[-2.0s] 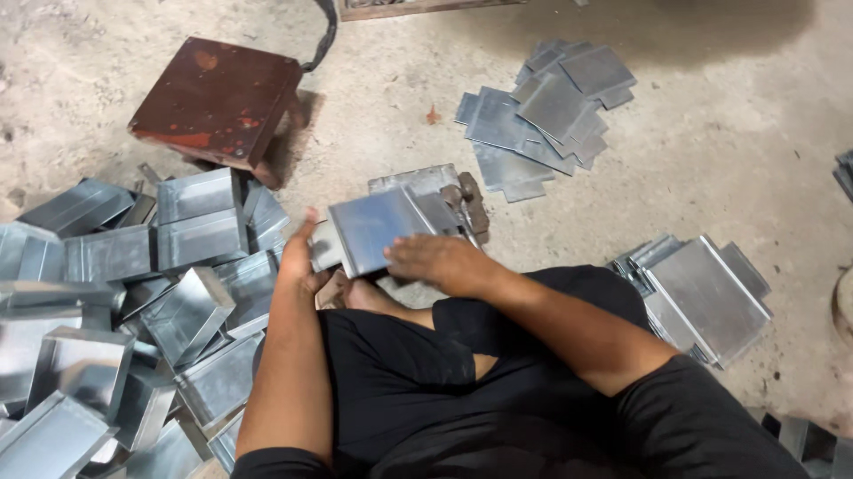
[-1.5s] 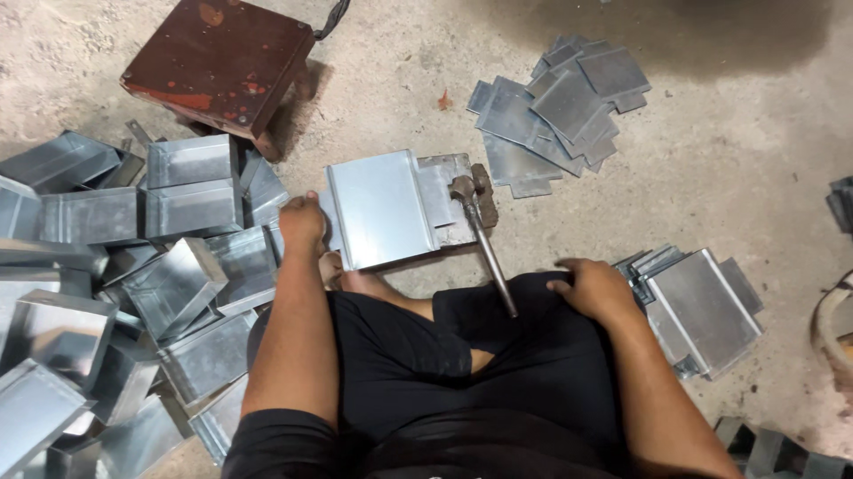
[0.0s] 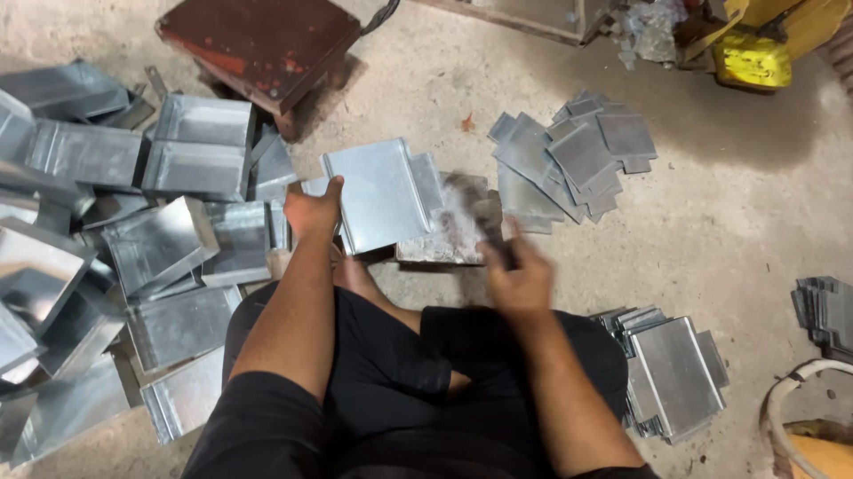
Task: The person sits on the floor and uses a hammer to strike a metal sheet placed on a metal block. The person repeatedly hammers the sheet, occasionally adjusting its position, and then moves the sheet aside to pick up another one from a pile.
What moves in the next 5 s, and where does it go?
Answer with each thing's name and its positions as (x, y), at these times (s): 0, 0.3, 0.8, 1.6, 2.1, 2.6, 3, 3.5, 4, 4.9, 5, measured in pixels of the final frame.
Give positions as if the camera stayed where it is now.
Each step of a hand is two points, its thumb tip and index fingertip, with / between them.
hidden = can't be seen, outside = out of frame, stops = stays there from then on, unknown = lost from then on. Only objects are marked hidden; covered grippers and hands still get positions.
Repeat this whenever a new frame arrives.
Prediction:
ridged metal sheet with tabs: (375, 197) (374, 197) (375, 193) (377, 194) (383, 197) (384, 194) (383, 198) (386, 201) (387, 206) stops
ball-peen hammer: (490, 232) (652, 310) (668, 232) (527, 259) (727, 333) (652, 224) (470, 248) (503, 253) (704, 339) (483, 236) (539, 201)
left hand: (340, 179)/(305, 185) (344, 179)/(299, 184) (344, 177)/(306, 187) (346, 177)/(308, 186) (352, 179)/(307, 187) (352, 179)/(311, 188) (351, 178)/(311, 183) (355, 184)/(313, 193) (359, 187)/(314, 195) stops
right hand: (489, 251)/(504, 225) (566, 281)/(594, 253) (592, 253)/(594, 238) (500, 273)/(508, 248) (646, 329)/(661, 284) (609, 260)/(618, 226) (474, 258)/(474, 245) (512, 285)/(516, 257) (653, 344)/(669, 300) (488, 257)/(488, 248) (533, 244)/(532, 225)

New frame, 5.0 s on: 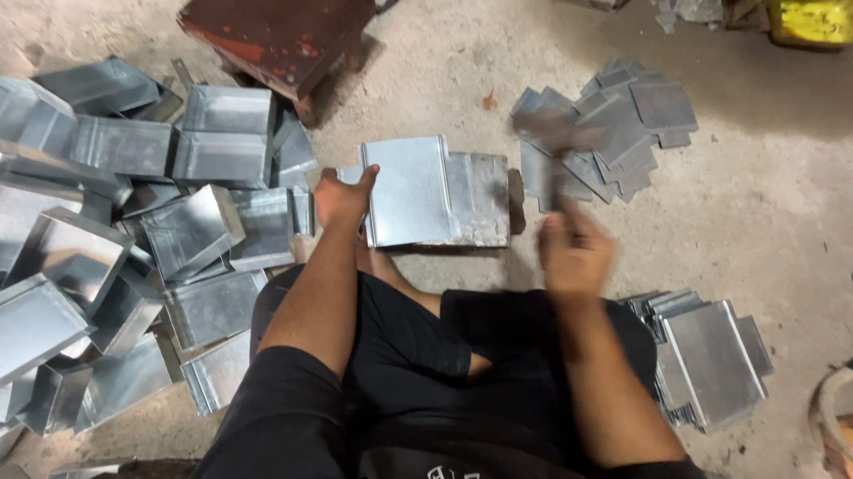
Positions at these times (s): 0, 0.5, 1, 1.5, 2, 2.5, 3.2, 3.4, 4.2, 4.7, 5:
ridged metal sheet with tabs: (405, 190) (407, 195) (409, 190) (412, 199) (416, 200) stops
ball-peen hammer: (558, 180) (476, 234) (513, 224) (740, 329) (770, 220) (556, 176) (648, 166) (674, 321) (483, 227) (651, 301) (550, 171)
left hand: (380, 170)/(336, 178) (380, 170)/(338, 179) (383, 172)/(338, 181) (386, 174)/(344, 184) (389, 176)/(347, 186) (389, 177)/(346, 186) (393, 178)/(351, 186) stops
right hand: (551, 224)/(551, 205) (486, 251)/(493, 234) (504, 258)/(497, 254) (642, 303)/(649, 262) (684, 262)/(695, 216) (553, 222)/(563, 198) (610, 228)/(615, 199) (613, 310)/(587, 271) (501, 238)/(506, 233) (581, 269)/(581, 241) (545, 218)/(550, 198)

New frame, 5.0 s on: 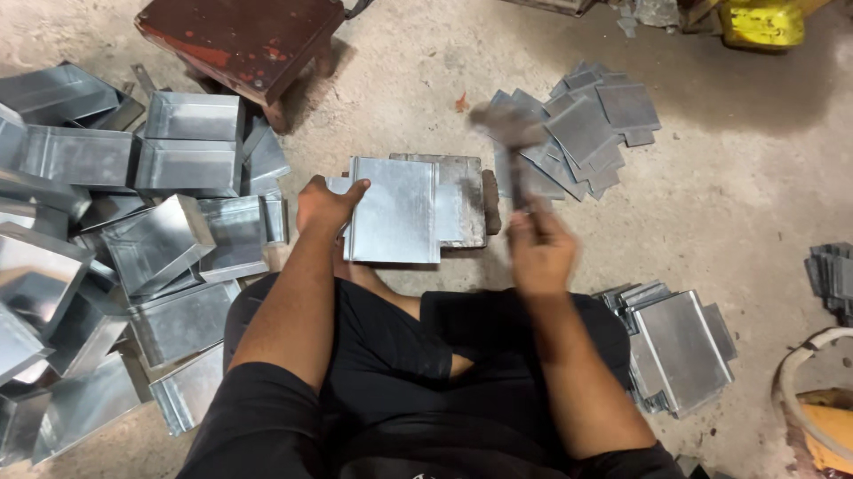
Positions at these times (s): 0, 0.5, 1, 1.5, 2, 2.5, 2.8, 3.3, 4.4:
ball-peen hammer: (518, 173) (462, 222) (513, 231) (719, 289) (633, 149) (503, 160) (701, 277) (712, 152) (492, 160)
right hand: (516, 219)/(520, 199) (470, 240)/(480, 221) (493, 254)/(499, 236) (636, 281)/(638, 238) (587, 214)/(597, 183) (502, 208)/(508, 190) (599, 264)/(602, 225) (632, 211)/(632, 176) (502, 207)/(514, 185)

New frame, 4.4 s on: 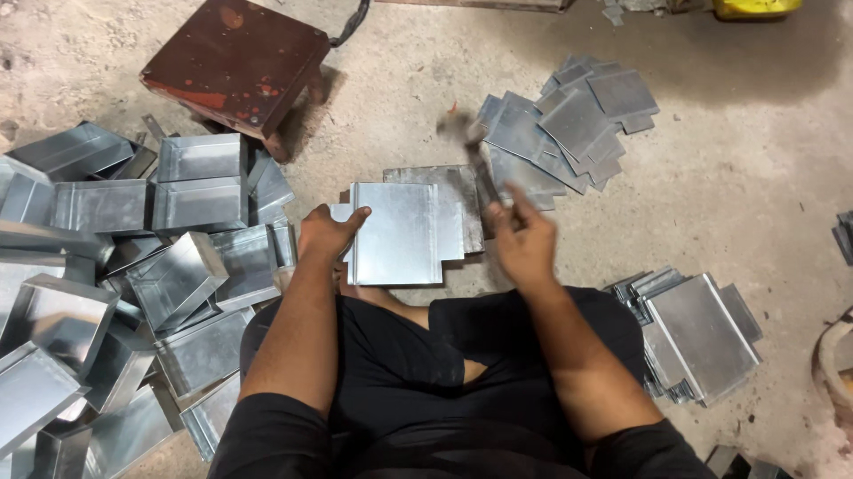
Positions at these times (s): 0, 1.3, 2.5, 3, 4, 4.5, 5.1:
ridged metal sheet with tabs: (396, 234) (392, 244) (366, 226) (367, 243) (371, 232) (368, 227) (418, 224)
ball-peen hammer: (480, 169) (472, 182) (479, 265) (516, 221) (474, 237) (494, 249) (513, 261)
left hand: (371, 214)/(331, 223) (367, 222)/(324, 226) (314, 215)/(306, 216) (319, 219)/(309, 215) (316, 209)/(309, 212) (308, 205)/(304, 212) (342, 245)/(354, 224)
right hand: (496, 213)/(506, 190) (483, 222)/(490, 200) (478, 262)/(475, 272) (512, 254)/(532, 223) (476, 259)/(478, 229) (489, 263)/(494, 240) (504, 256)/(509, 257)

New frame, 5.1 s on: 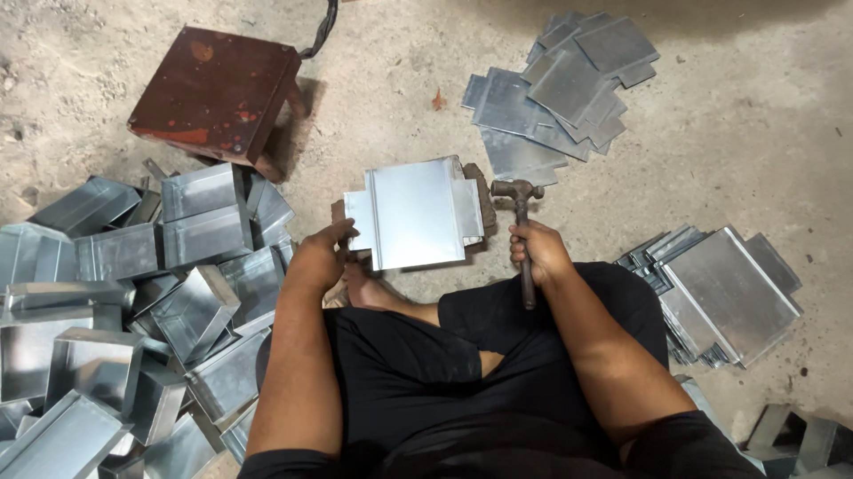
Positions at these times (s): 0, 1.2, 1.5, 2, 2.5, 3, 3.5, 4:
ridged metal sheet with tabs: (414, 214) (374, 206) (376, 204) (377, 205) (379, 201) (380, 203) (384, 209) (389, 211)
ball-peen hammer: (522, 233) (464, 239) (638, 189) (534, 197) (485, 192) (466, 216) (463, 230) (621, 241)
left hand: (344, 250)/(352, 227) (345, 209)/(312, 229) (346, 209)/(316, 228) (347, 207)/(318, 224) (350, 207)/(320, 222) (348, 206)/(318, 221) (354, 207)/(314, 219) (357, 209)/(320, 220)
right hand: (512, 230)/(517, 230) (473, 250)/(474, 225) (563, 228)/(570, 202) (519, 234)/(536, 197) (492, 235)/(502, 206) (473, 242)/(479, 214) (472, 246)/(474, 221) (526, 251)/(534, 219)

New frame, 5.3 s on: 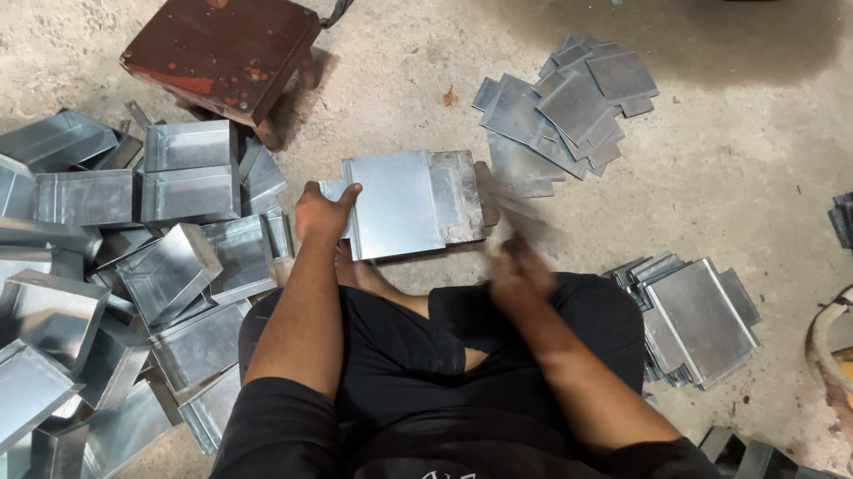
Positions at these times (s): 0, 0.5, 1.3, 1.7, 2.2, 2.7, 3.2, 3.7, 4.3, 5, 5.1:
ridged metal sheet with tabs: (392, 204) (389, 210) (389, 210) (389, 214) (387, 212) (388, 216) (388, 222) (389, 222) (387, 224) (381, 224) (385, 231)
ball-peen hammer: (513, 233) (652, 245) (450, 221) (643, 215) (580, 161) (491, 153) (459, 188) (448, 211) (448, 207) (454, 161) (454, 173)
left hand: (361, 190)/(320, 195) (357, 193)/(319, 199) (355, 194)/(317, 203) (356, 196)/(318, 206) (354, 197)/(316, 207) (356, 202)/(315, 207) (354, 205)/(315, 213) (355, 208)/(315, 213) (353, 212)/(313, 218) stops
right hand: (494, 250)/(505, 220) (557, 243)/(558, 230) (471, 240)/(476, 217) (576, 229)/(586, 199) (541, 218)/(559, 184) (500, 210)/(510, 179) (471, 220)/(479, 192) (467, 227)/(474, 204) (464, 226)/(471, 204) (463, 210)/(468, 190) (461, 209)/(466, 188)

